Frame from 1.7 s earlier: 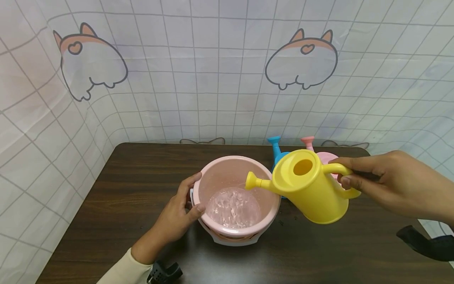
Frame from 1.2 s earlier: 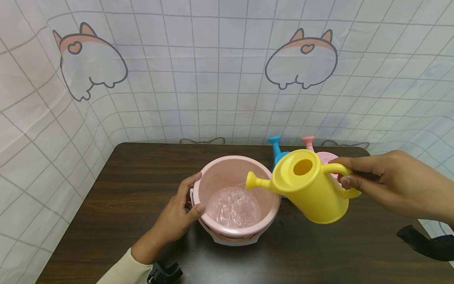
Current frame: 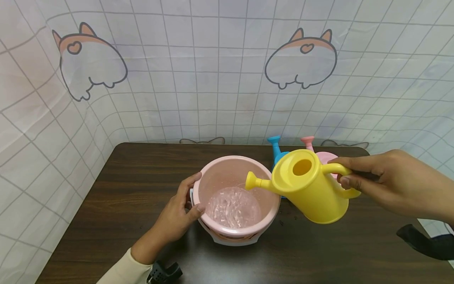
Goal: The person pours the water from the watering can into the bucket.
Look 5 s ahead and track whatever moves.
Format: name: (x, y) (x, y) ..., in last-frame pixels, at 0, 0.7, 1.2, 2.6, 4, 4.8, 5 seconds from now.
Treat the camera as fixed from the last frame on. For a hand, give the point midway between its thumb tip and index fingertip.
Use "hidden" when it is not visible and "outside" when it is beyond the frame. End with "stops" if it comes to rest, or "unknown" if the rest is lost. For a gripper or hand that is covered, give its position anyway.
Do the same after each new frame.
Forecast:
right hand: (332, 175) (331, 175) (331, 174) (329, 171) (328, 169) stops

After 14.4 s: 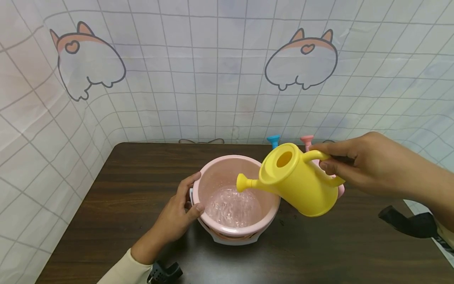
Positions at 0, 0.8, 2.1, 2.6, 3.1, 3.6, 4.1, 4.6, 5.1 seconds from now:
right hand: (311, 162) (310, 162) (308, 159) (307, 159) (306, 159) (305, 157) (303, 155) (299, 156) (295, 154)

